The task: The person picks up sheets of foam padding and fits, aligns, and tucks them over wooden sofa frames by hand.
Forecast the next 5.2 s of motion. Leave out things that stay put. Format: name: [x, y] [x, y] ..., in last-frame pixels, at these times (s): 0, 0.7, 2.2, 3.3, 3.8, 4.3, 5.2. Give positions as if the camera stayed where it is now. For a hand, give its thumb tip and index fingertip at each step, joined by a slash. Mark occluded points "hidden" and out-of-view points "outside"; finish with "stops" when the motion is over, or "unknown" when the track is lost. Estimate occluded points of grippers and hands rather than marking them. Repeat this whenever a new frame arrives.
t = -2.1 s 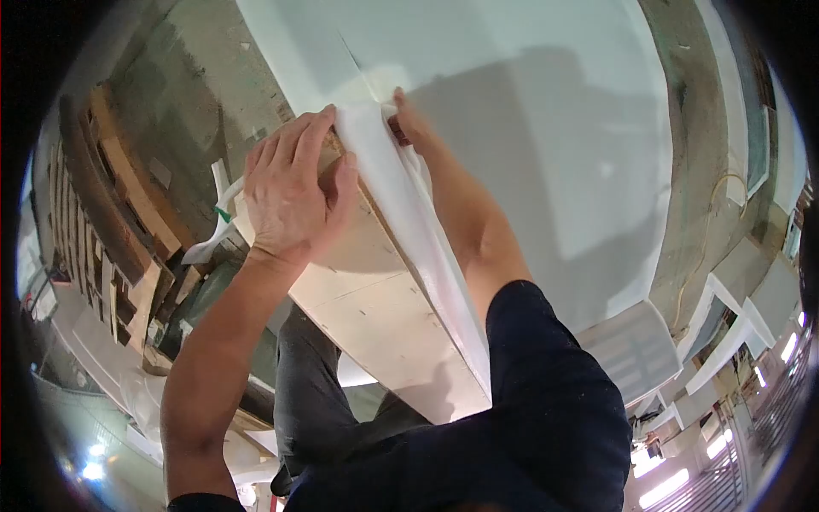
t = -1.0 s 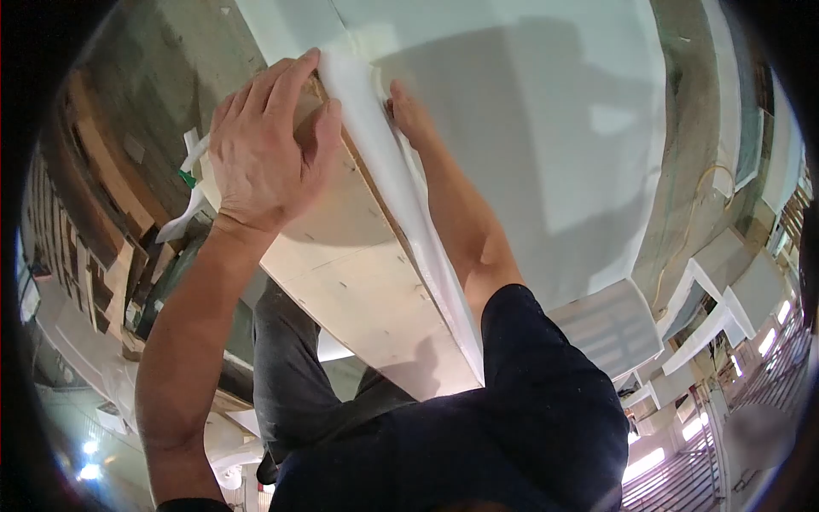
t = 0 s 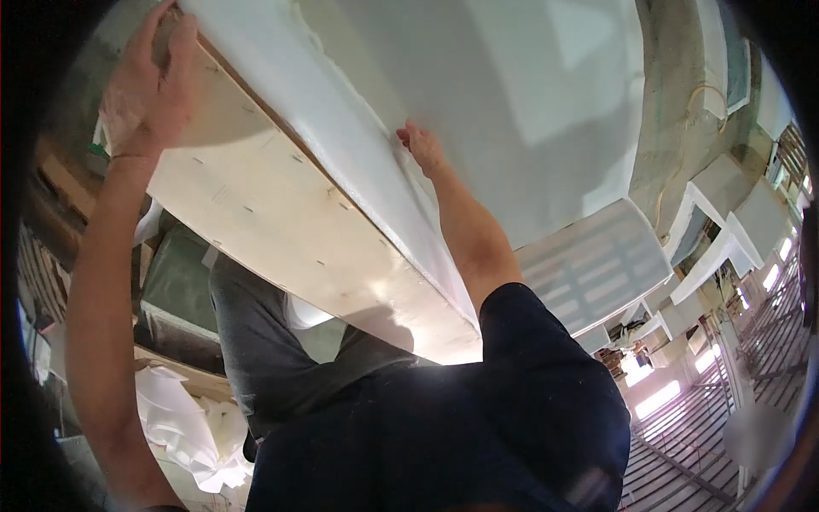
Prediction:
left hand: [192, 34]/outside [177, 43]/[172, 6] [370, 290]/[356, 259] [432, 315]/[380, 292] [440, 312]/[398, 298] [407, 386]/[390, 372] [292, 413]/[286, 413]
right hand: [408, 117]/[399, 132] [410, 144]/[403, 156] [498, 349]/[491, 339] [504, 302]/[497, 298] [477, 291]/[473, 299] [443, 404]/[435, 389] [359, 326]/[367, 311]

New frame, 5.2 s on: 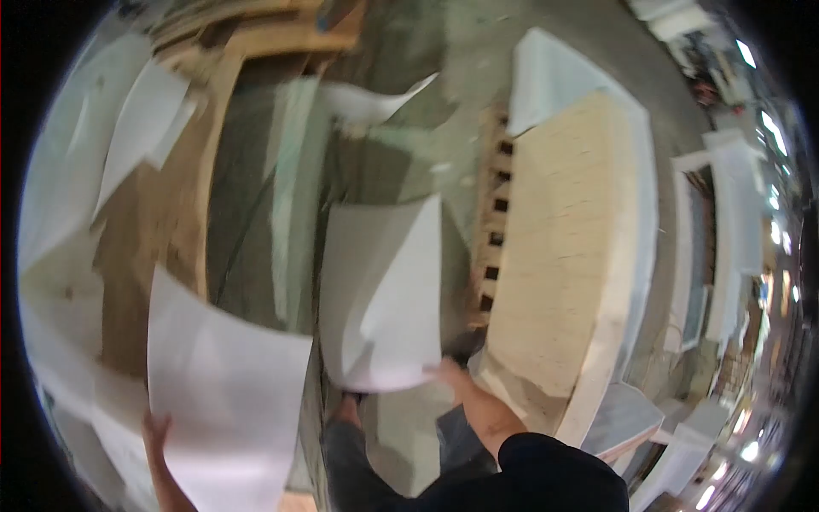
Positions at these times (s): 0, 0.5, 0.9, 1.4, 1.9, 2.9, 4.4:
white foam sheet: [228, 397] [228, 432] [238, 456] [216, 475] outside outside outside
white foam sheet: [381, 294] [390, 342] [372, 373] [396, 397] [734, 432] outside outside
left hand: [168, 417]/[156, 406] [222, 506]/[215, 500] [209, 504]/[197, 487] outside/[163, 499] outside unknown
right hand: [422, 369]/[433, 364] [418, 418]/[427, 411] [392, 436]/[400, 427] [403, 469]/[404, 472] unknown

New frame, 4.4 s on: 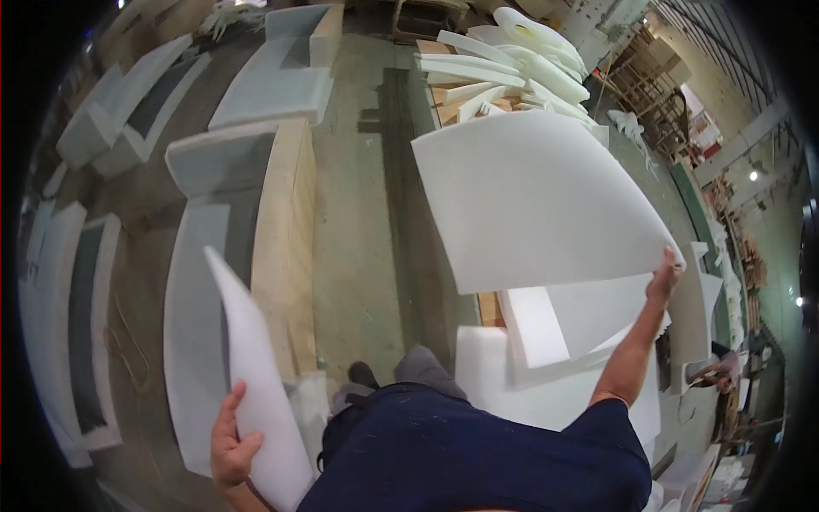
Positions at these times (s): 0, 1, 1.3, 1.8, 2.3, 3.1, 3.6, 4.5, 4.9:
white foam sheet: [262, 384] [344, 50] [315, 59] [360, 50] [372, 50] [122, 115] [110, 127] [145, 258] [191, 284]
white foam sheet: [537, 205] [540, 93] [523, 51] hidden hidden hidden hidden hidden hidden
left hand: [257, 442]/[244, 386] [334, 51]/[331, 48] [303, 55]/[299, 52] [344, 50]/[323, 41] [436, 111]/[421, 119] [220, 130]/[211, 111] [140, 174]/[123, 164] [147, 365]/[154, 368] [216, 377]/[226, 384]
right hand: [668, 249]/[663, 247] [535, 53]/[541, 48] [482, 61]/[492, 50] [352, 46]/[341, 64] [341, 24]/[339, 35] unknown

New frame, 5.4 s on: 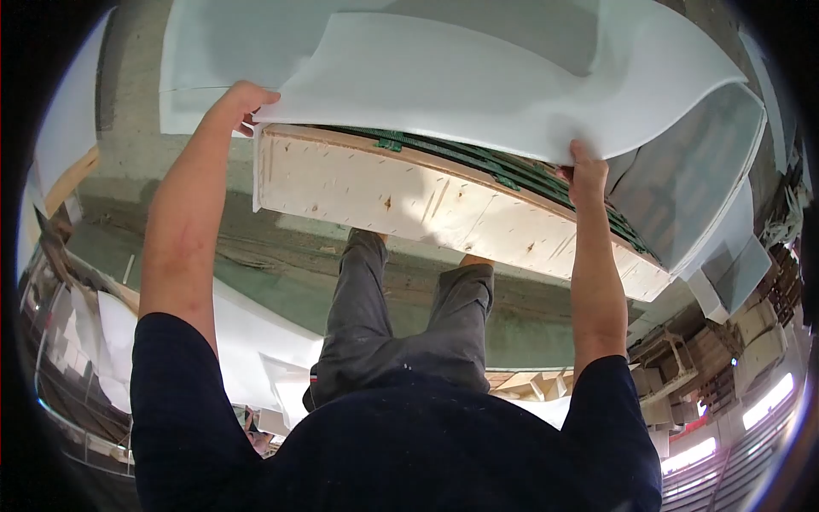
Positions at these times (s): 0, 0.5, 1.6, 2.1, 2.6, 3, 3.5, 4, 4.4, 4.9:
white foam sheet: [480, 83] [463, 98] [503, 131] [525, 136] [553, 151] [575, 172] [598, 187] [616, 202] [627, 206] [629, 211]
left hand: [279, 97]/[270, 107] [279, 107]/[267, 115] [478, 168]/[462, 153] [520, 182]/[507, 165] [554, 198]/[542, 181] [599, 223]/[587, 207] [627, 238]/[615, 223] [635, 247]/[626, 234] [658, 256]/[663, 235] [650, 256]/[658, 250]
right hand: [575, 141]/[572, 140] [567, 155]/[564, 155] [554, 192]/[556, 194] [583, 194]/[583, 196] [629, 197]/[628, 201] [618, 234]/[620, 235] [649, 235]/[647, 241] [663, 238]/[663, 241] [695, 241]/[698, 240] [676, 264]/[676, 264]

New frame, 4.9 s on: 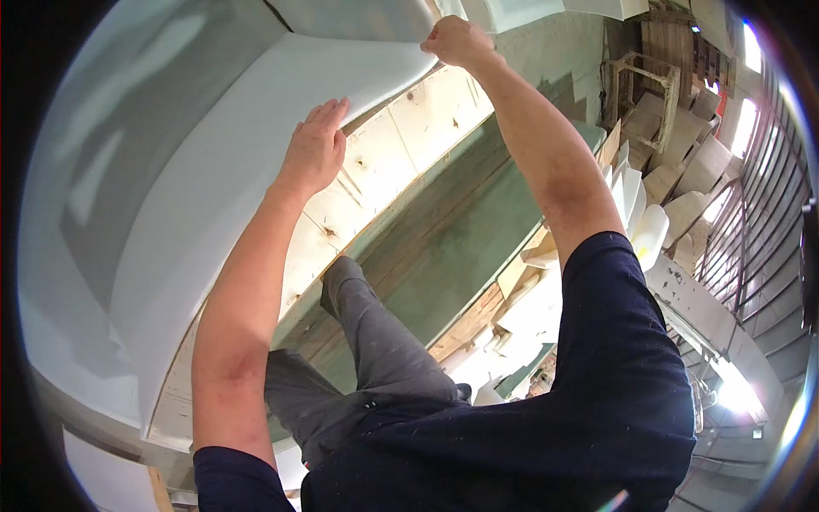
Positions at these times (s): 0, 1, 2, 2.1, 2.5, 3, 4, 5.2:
white foam sheet: [230, 173] [249, 140] [139, 331] [135, 334] [142, 333] [168, 337] [172, 347] [196, 332]
left hand: [336, 131]/[343, 101] [359, 114]/[355, 104] [132, 428]/[138, 426] [137, 421]/[148, 418] [138, 379]/[145, 378] [138, 359]/[144, 365] [133, 352]/[126, 344] [148, 344]/[152, 342]
right hand: [430, 45]/[437, 42] [377, 82]/[404, 76] [133, 384]/[132, 362] [131, 382]/[129, 362] [139, 362]/[133, 342] [142, 358]/[139, 344] [134, 333]/[130, 326] [149, 334]/[153, 329]

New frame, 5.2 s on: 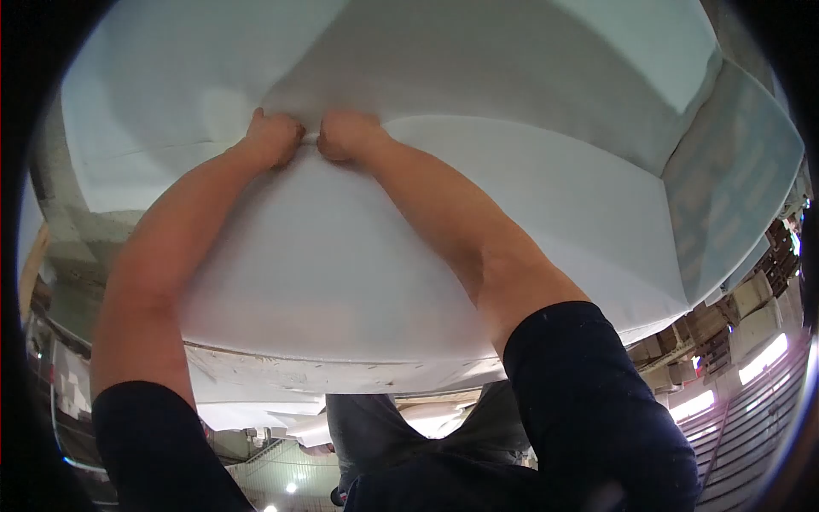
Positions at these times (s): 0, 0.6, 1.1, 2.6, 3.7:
white foam sheet: [422, 237] [429, 235] [433, 239] [446, 238] [453, 243]
left hand: [289, 139]/[290, 141] [297, 133]/[295, 133] [291, 135]/[289, 136] [270, 140]/[269, 138] [365, 143]/[352, 145]
right hand: [328, 140]/[334, 140] [326, 135]/[329, 132] [341, 147]/[335, 145] [376, 140]/[372, 129] [408, 152]/[407, 152]

